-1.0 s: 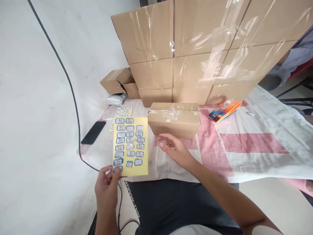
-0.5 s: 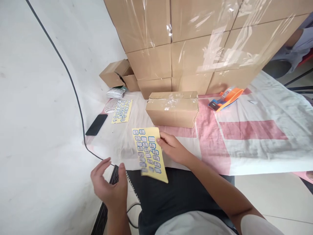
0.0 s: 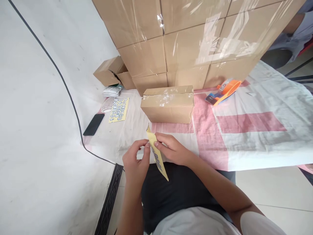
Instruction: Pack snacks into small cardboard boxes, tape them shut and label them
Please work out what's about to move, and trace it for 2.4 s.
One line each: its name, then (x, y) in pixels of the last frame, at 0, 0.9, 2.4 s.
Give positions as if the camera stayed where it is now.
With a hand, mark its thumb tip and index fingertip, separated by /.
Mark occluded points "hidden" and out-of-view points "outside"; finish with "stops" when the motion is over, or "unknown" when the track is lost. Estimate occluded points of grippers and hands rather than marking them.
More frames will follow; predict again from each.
yellow label sheet: (156, 153) (118, 113) (136, 113)
small blue and white label: hidden (115, 159) (191, 111)
left hand: (147, 144)/(149, 144) (115, 158)/(112, 155) (152, 103)/(140, 93)
right hand: (153, 142)/(157, 149) (123, 101)/(122, 98) (190, 112)/(192, 104)

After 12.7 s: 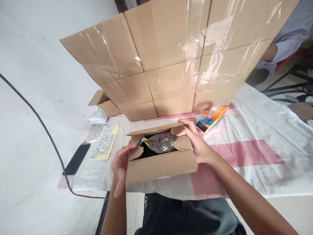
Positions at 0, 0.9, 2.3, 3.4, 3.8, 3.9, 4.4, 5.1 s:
small cardboard box: (160, 153) (161, 145) (158, 152) stops
orange and blue tape dispenser: (212, 119) (212, 119) (233, 129) (248, 135) (230, 131) (227, 128) stops
strip of clear tape: hidden hidden hidden hidden (222, 157) (219, 160) (209, 182) (170, 142)
left hand: (125, 180)/(130, 148) (159, 158)/(154, 139) (227, 147)/(227, 149) (229, 149)/(221, 148) (228, 157)/(216, 157) (225, 161)/(213, 160) (207, 183)/(200, 181) (172, 156)/(167, 137)
right hand: (179, 157)/(178, 137) (180, 158)/(178, 131) (236, 134)/(236, 141) (257, 123)/(251, 135) (231, 125)/(233, 128) (238, 131)/(239, 127) (216, 182)/(213, 187) (177, 137)/(175, 142)

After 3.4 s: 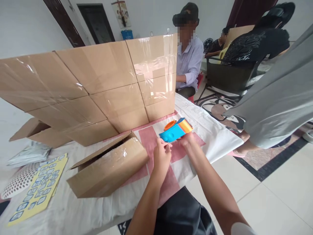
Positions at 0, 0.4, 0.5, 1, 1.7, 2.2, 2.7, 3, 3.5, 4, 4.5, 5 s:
yellow label sheet: (42, 187) (42, 187) (42, 187) (42, 187) (42, 187) (42, 187) (42, 187) (42, 187) (42, 187) (42, 187) (43, 181) (68, 232)
small cardboard box: (109, 166) (109, 166) (109, 166) (109, 166) (109, 164) (111, 163) (112, 161) (113, 161) (116, 159) (121, 157) stops
orange and blue tape dispenser: (176, 130) (168, 130) stops
strip of clear tape: hidden (164, 151) (161, 154) (146, 173) (116, 152) (118, 150) (117, 146) hidden hidden hidden hidden hidden
left hand: (169, 144)/(164, 145) (167, 150)/(160, 153) (164, 153)/(157, 156) (147, 175)/(142, 175) (120, 165)/(114, 148) (121, 164)/(120, 150) (122, 164)/(122, 150) (122, 164)/(123, 152) (126, 166)/(126, 151) (91, 185)/(95, 180) (22, 190)/(3, 208) outside
right hand: (181, 121)/(181, 130) (170, 126)/(173, 128) (173, 129)/(174, 126) (149, 170)/(147, 175) (121, 145)/(119, 150) (122, 142)/(119, 147) (123, 141)/(122, 146) (123, 142)/(122, 128) (137, 167)/(133, 129) (135, 162)/(143, 131) (136, 163)/(148, 134) (91, 225)/(94, 203)

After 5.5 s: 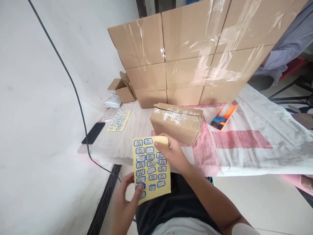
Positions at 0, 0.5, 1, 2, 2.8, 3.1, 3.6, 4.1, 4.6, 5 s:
yellow label sheet: (151, 167) (163, 166) (162, 166) (118, 127) stops
small cardboard box: (177, 123) (177, 123) (177, 123) (177, 123) (177, 123) (177, 123) (175, 120) (174, 126) (174, 128) (172, 131)
small blue and white label: hidden hidden (147, 152) (166, 149) (202, 153) (206, 138) (200, 130) (196, 140) (194, 144) (187, 147)
left hand: (139, 181)/(136, 175) (158, 158)/(158, 151) (144, 153)/(147, 151) (165, 148)/(164, 148) (201, 152)/(195, 152) (188, 146)/(186, 144) (162, 118)/(149, 112) (163, 118)/(154, 114) stops
right hand: (153, 142)/(154, 142) (161, 158)/(160, 161) (162, 156)/(163, 160) (166, 152)/(164, 151) (206, 153)/(203, 157) (209, 137)/(204, 139) (200, 130)/(198, 132) (194, 145)/(193, 124) (192, 145)/(193, 127) (189, 145)/(193, 136)

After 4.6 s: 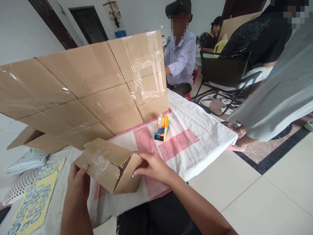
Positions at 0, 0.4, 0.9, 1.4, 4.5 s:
small cardboard box: (111, 166) (110, 170) (133, 174) (212, 122) hidden
right hand: (130, 180)/(131, 155) (128, 181)/(135, 164) (159, 202)/(166, 156) (211, 137)/(248, 119) unknown

